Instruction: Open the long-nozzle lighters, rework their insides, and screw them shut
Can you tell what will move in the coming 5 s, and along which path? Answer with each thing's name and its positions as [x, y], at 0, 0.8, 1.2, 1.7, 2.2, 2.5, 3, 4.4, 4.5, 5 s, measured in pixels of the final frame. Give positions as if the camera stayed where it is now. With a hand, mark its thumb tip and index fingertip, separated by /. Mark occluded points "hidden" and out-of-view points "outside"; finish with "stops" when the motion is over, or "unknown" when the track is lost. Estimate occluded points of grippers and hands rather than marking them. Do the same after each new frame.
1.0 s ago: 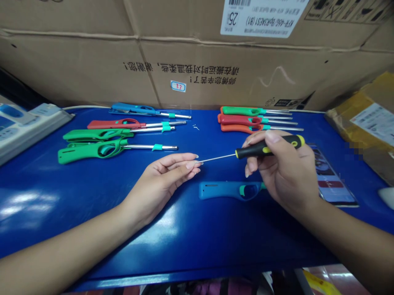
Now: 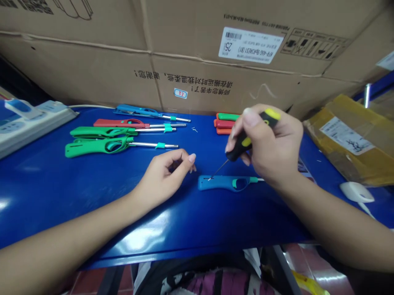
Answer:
black and yellow screwdriver: [241, 143] [212, 154] [212, 155] [214, 158] [214, 158] [214, 159] [215, 160] [214, 154] [216, 151] [217, 148]
small silver screw: [210, 179] [190, 186] [191, 185] [191, 184] [191, 184] [191, 184] [192, 183] [198, 179] [199, 179] [201, 178]
left hand: [199, 159]/[194, 173] [205, 193]/[210, 179] [206, 193]/[210, 180] [206, 193]/[209, 179] [205, 193]/[209, 179] [205, 193]/[209, 179] stops
right hand: [245, 107]/[236, 139] [201, 123]/[211, 151] [202, 125]/[211, 152] [206, 131]/[212, 155] [205, 135]/[211, 156] [205, 136]/[211, 156] [205, 138]/[211, 159] [200, 148]/[211, 152] [198, 149]/[211, 152] [200, 159]/[213, 155]

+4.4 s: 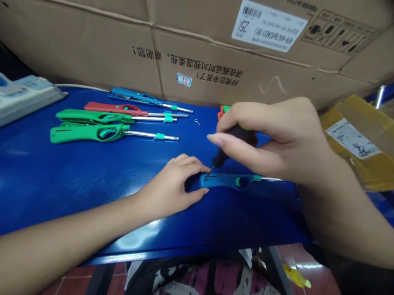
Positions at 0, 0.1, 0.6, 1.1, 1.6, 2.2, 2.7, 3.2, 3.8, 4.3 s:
black and yellow screwdriver: [227, 149] [229, 146] [231, 142] [234, 141] [231, 145] [239, 153] [233, 146] [233, 151] [236, 151] [235, 154]
right hand: [212, 141]/[221, 146] [208, 142]/[221, 147] [211, 154]/[225, 151] [217, 155]/[221, 145] [214, 156]/[220, 151] [212, 167]/[242, 157] [224, 151]/[202, 134] [229, 155]/[215, 156] [222, 155]/[222, 156] [216, 161]/[214, 152]

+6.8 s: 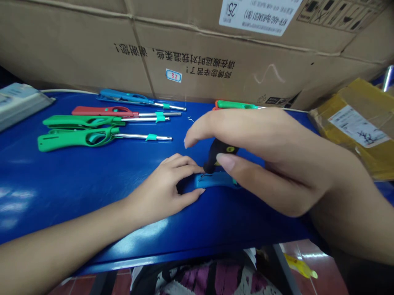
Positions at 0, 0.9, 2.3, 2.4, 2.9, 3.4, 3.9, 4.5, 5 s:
black and yellow screwdriver: [217, 152] hidden [215, 154] [220, 155] [220, 147] [212, 159] [214, 165] [211, 171] [212, 170]
blue long-nozzle lighter: [223, 179] [223, 180] [215, 182] [208, 182] [222, 181] [205, 185] [207, 182] [198, 180] [229, 172]

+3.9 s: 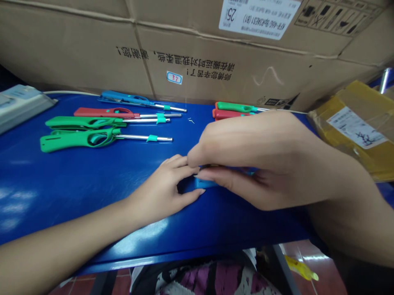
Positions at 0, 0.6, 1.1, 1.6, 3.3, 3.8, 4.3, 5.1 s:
black and yellow screwdriver: [214, 166] [211, 171] [212, 170] [212, 170] [215, 171] [221, 166] [222, 149] [243, 148]
blue long-nozzle lighter: [207, 183] [198, 181] [230, 173] [228, 174] hidden [235, 174] [232, 164] [227, 151]
green lighter body: [79, 138] [79, 138] [79, 138] [79, 138] [79, 138] [79, 138] [79, 138] [20, 140]
right hand: [206, 165]/[198, 169] [210, 173]/[188, 180] [203, 171]/[202, 170] [193, 178]/[194, 165] [195, 183]/[194, 164] [197, 178]/[219, 168] [178, 175]/[210, 154] [242, 156]/[228, 146]

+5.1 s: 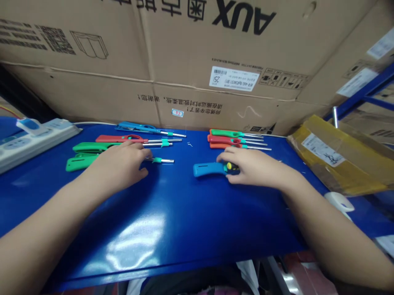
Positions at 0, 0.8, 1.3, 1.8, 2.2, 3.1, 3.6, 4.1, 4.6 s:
black and yellow screwdriver: [231, 166] [243, 133] [241, 135] [236, 129] [230, 133] [211, 170] [216, 169] [221, 169] [221, 169]
blue long-nozzle lighter: [218, 169] [232, 136] [230, 137] [227, 133] [222, 136] [229, 140] stops
green lighter body: [89, 162] [153, 181] [140, 179] [164, 182] [188, 187] [200, 197] [198, 196] [197, 194] [201, 185]
green lighter cover half: hidden hidden hidden hidden hidden [200, 180] [180, 194] [200, 209] [206, 213]
metal lighter nozzle with wires: [160, 161] [188, 183] [188, 182] [209, 181] [231, 187] hidden hidden hidden [230, 177]
clear lighter fuel tank: hidden hidden hidden hidden hidden [192, 196] [192, 197] [186, 195] [190, 186]
teal lighter trigger: hidden hidden hidden hidden hidden [207, 198] [207, 198] [209, 199] [210, 186]
left hand: [143, 164]/[147, 160] [162, 186]/[179, 170] [123, 180]/[148, 174] [157, 183]/[178, 177] [183, 191]/[197, 174] [193, 185]/[202, 179] [193, 176]/[196, 181] [192, 200]/[198, 190] [195, 192]/[194, 184]
right hand: [231, 173]/[220, 165] [236, 141]/[231, 130] [233, 141]/[229, 136] [228, 136]/[227, 131] [223, 140]/[218, 134] [218, 180]/[211, 181] [208, 185]/[202, 176] [227, 200]/[236, 207] [227, 186]/[223, 182]

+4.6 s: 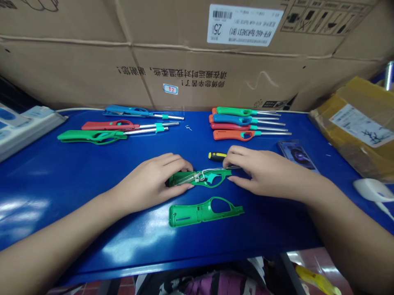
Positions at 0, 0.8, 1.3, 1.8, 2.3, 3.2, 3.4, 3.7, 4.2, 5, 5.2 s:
black and yellow screwdriver: [223, 157] [223, 157] [223, 157] [223, 157] [223, 157] [223, 157] [223, 157] [223, 157] [225, 150] [225, 145] [225, 145]
green lighter body: [198, 178] [199, 174] [200, 173] [200, 173] [200, 173] [197, 168] [197, 167] [196, 167] [197, 162] stops
green lighter cover half: [203, 212] [203, 212] [203, 212] [203, 212] [204, 213] [200, 195] stops
metal lighter nozzle with wires: [235, 167] [236, 179] [218, 194] [224, 188] [228, 187] [235, 186] stops
clear lighter fuel tank: [187, 178] [186, 171] [199, 186] [191, 192] [196, 189] [186, 182] [186, 182] [186, 182] [186, 182] [194, 178] [194, 178]
teal lighter trigger: [211, 177] [211, 175] [211, 176] [211, 176] [211, 176] [210, 170] [211, 170] [217, 171] [221, 169] [220, 170] [219, 173]
left hand: [192, 185]/[192, 175] [191, 176]/[191, 172] [197, 191]/[204, 185] [194, 196]/[198, 192] [194, 223]/[185, 208] [185, 172]/[188, 162] [188, 172]/[190, 163] [186, 172]/[188, 162] [185, 169]/[185, 160] [195, 205]/[194, 192] [195, 201]/[194, 192]
right hand: [231, 177]/[226, 171] [238, 183]/[238, 181] [213, 186]/[220, 191] [220, 186]/[223, 187] unknown

